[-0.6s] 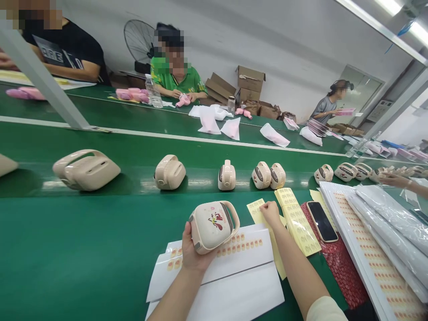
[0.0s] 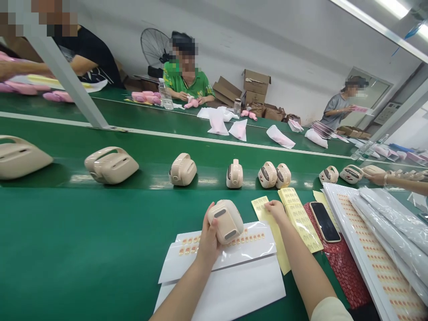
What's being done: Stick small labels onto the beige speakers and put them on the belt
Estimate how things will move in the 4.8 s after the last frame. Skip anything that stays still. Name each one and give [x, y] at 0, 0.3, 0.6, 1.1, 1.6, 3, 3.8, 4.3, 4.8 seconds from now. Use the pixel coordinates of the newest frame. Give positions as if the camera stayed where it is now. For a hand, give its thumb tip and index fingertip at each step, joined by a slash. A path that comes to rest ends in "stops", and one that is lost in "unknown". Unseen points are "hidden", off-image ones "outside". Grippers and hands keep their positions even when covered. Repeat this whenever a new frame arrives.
beige speaker with handle: [225, 222] [227, 221] [226, 222] [226, 222] [228, 220] hidden [212, 218] stops
right hand: [264, 204]/[267, 207] [254, 205]/[255, 208] [265, 203]/[266, 206] [264, 206]/[265, 209] [262, 201]/[267, 205] [243, 236]/[236, 222] [232, 210]/[243, 207] [230, 213]/[238, 208] [231, 210]/[248, 191]

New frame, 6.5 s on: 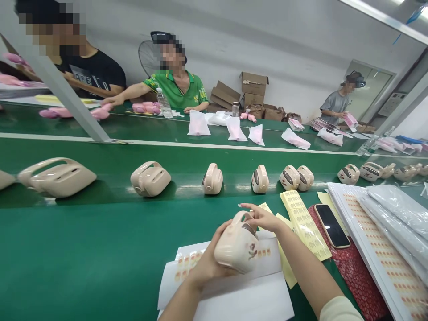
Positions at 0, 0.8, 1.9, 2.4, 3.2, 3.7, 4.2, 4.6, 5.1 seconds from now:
beige speaker with handle: [237, 244] [237, 180] stops
beige speaker with handle: [289, 178] [291, 178] [215, 226] [224, 230] [224, 230] [225, 228] [222, 229] [210, 226] [196, 226]
left hand: [238, 268]/[230, 222] [237, 237]/[234, 223] [195, 225]/[208, 211] [212, 225]/[220, 213] [216, 223]/[221, 210] [216, 225]/[221, 211] [216, 228]/[221, 215] [197, 220]/[212, 213] [181, 228]/[197, 209]
right hand: [242, 216]/[239, 202] [286, 168]/[294, 161] [261, 214]/[259, 216] [261, 215]/[260, 218] [261, 215]/[261, 217] [240, 223]/[244, 223] [231, 228]/[233, 230] [249, 218]/[248, 214] [236, 232]/[243, 218]

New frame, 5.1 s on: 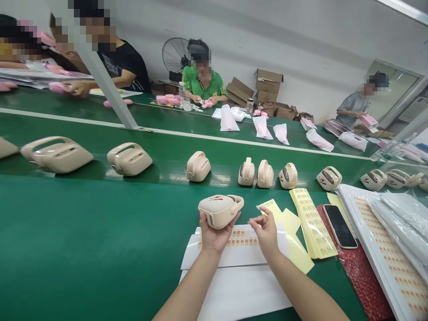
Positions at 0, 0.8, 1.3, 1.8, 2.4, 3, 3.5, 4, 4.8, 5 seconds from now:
beige speaker with handle: [219, 210] [222, 212] [221, 211] [229, 215] [259, 225] [257, 224] [255, 227] [238, 190] [254, 171] [254, 171]
beige speaker with handle: [288, 176] [288, 176] [288, 176] [288, 176] [288, 176] [288, 176] [288, 176] [288, 176] [309, 178] [315, 172]
left hand: [203, 212]/[215, 197] [207, 217]/[222, 199] [204, 216]/[217, 200] [209, 217]/[225, 203] [250, 248]/[248, 211] [252, 247]/[249, 211] [251, 247]/[249, 211] [234, 214]/[234, 206] [249, 220]/[250, 216] [249, 222]/[250, 213]
right hand: [250, 221]/[256, 210] [239, 206]/[248, 204] [240, 214]/[237, 205] unknown

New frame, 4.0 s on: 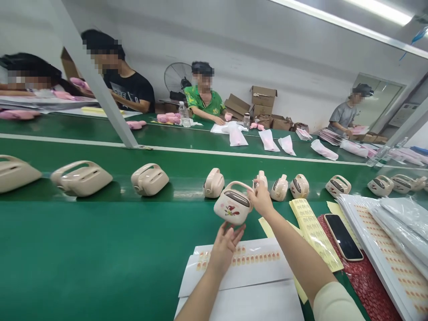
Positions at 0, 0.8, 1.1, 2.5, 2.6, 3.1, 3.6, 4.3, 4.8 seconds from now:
beige speaker with handle: [233, 204] [249, 184] stops
beige speaker with handle: [299, 186] [306, 188] [312, 181] [235, 230] [238, 230] [240, 230] [237, 230] [208, 223] [208, 227]
left hand: [232, 229]/[231, 221] [247, 235]/[248, 230] [248, 237]/[249, 227] [223, 222]/[228, 216] [228, 224]/[226, 214] [234, 227]/[229, 215] [233, 226]/[227, 215] [190, 225]/[204, 211] [197, 229]/[213, 213]
right hand: [247, 192]/[251, 182] [307, 181]/[311, 174] [316, 183]/[323, 176] [272, 209]/[275, 214] [269, 209]/[271, 214] [246, 228]/[250, 231] [246, 228]/[248, 231] [239, 251]/[235, 239] [225, 219]/[234, 212]

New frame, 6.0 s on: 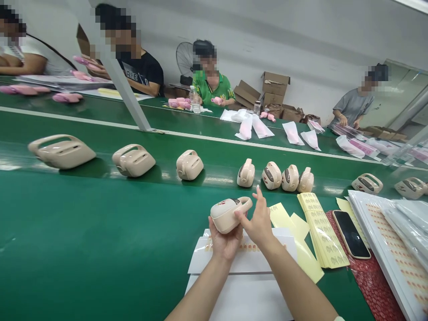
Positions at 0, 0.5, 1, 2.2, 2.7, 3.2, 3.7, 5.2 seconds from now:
beige speaker with handle: [229, 215] [255, 227] [261, 230] [261, 230] [260, 229] [259, 230] [235, 192] [251, 171]
beige speaker with handle: [290, 178] [290, 178] [290, 178] [290, 178] [290, 178] [290, 178] [290, 178] [280, 197]
left hand: [213, 217]/[229, 202] [255, 248]/[250, 209] [261, 251]/[258, 213] [264, 249]/[258, 214] [262, 249]/[256, 214] [262, 250]/[256, 213] [227, 212]/[236, 205] [239, 222]/[246, 209]
right hand: [238, 210]/[255, 187] [263, 212]/[266, 195] [262, 219]/[270, 198] [262, 218]/[271, 198] [266, 225]/[272, 212] [261, 221]/[272, 191] [246, 180]/[251, 170] [288, 196]/[294, 184]

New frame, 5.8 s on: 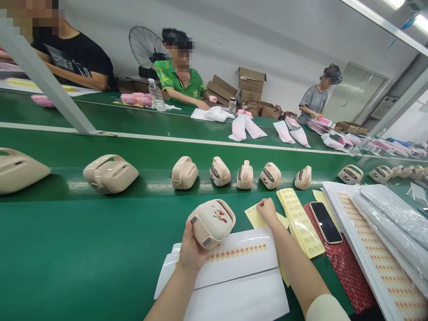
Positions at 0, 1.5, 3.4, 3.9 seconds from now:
beige speaker with handle: [211, 223] [215, 227] [189, 224] [209, 221]
left hand: [191, 219]/[203, 208] [209, 220]/[210, 209] [176, 226]/[193, 209] [217, 238]/[202, 204]
right hand: [259, 207]/[258, 209] [235, 217]/[235, 221] [212, 216]/[228, 194] [237, 202]/[242, 185]

